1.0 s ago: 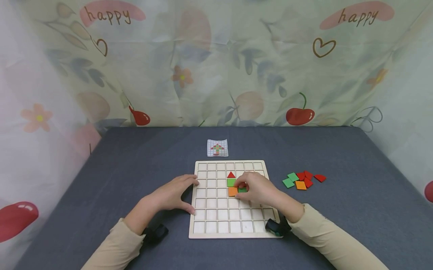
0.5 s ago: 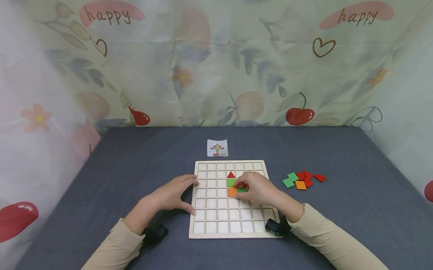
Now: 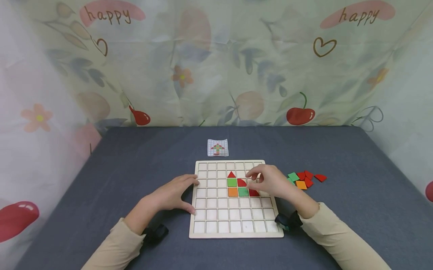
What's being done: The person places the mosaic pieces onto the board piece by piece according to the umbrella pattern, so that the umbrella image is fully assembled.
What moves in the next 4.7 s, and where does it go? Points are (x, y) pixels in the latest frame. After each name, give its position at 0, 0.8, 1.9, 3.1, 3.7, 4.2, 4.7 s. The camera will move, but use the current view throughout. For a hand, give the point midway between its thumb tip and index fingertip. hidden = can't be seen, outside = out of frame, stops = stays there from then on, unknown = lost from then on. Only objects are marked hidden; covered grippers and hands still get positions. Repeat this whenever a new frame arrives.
green square tile: (290, 181) (290, 181) (281, 178) (256, 177) (243, 181) (234, 183) (227, 188)
right hand: (246, 181) (283, 175) (279, 178) (254, 178) (241, 181) (234, 183) (228, 188)

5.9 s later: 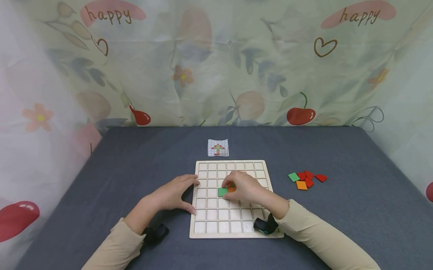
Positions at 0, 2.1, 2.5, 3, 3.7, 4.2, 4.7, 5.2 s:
red quarter-circle tile: (309, 175) (308, 174) (306, 171) (298, 165) (276, 169) (263, 172) (254, 173) (243, 175)
right hand: (223, 192) (304, 174) (303, 171) (293, 163) (275, 168) (263, 172) (254, 173) (245, 175)

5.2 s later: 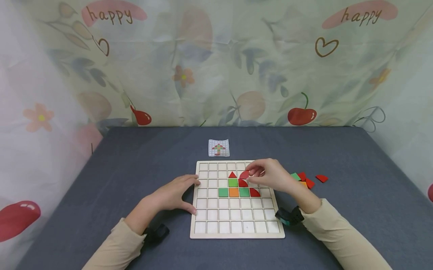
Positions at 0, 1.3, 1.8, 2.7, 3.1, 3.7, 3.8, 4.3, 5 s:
red quarter-circle tile: (244, 175) (225, 182) stops
right hand: (246, 175) (225, 182) (225, 182) (224, 182) (225, 180) (270, 168) (277, 168) (296, 172) (297, 175)

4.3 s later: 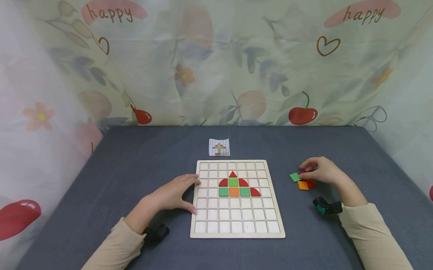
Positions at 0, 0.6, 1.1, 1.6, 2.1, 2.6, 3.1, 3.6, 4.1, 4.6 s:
red quarter-circle tile: (302, 174) (303, 174) (303, 173) (298, 170) (284, 169) (265, 171) (250, 175) (240, 177) (228, 183) (217, 186)
right hand: (296, 172) (298, 175) (297, 175) (294, 169) (280, 166) (263, 169) (252, 174) (241, 177) (230, 180) (220, 184)

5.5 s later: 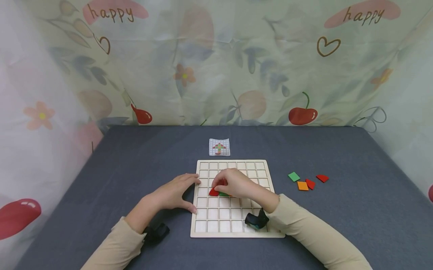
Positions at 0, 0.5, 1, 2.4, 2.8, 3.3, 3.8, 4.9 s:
green square tile: (294, 176) (294, 176) (294, 176) (293, 176) (291, 173) (282, 173) (274, 175) (262, 179)
right hand: (214, 187) (212, 188) (225, 179) (288, 175) (286, 173) (277, 171) (271, 174) (259, 179)

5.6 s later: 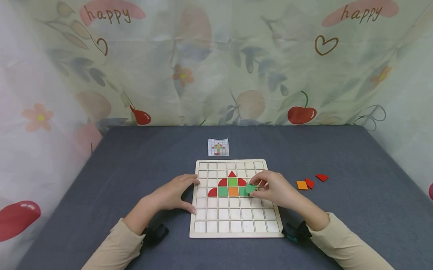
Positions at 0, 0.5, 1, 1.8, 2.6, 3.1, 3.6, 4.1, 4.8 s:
green square tile: (251, 189) (241, 197) (236, 201) stops
orange square tile: (302, 185) (302, 185) (302, 185) (302, 185) (302, 185) (302, 185) (302, 185) (301, 185) (284, 180)
right hand: (250, 189) (241, 196) (235, 201) (234, 201) (270, 178) (291, 181) (297, 186) (297, 185) (281, 181)

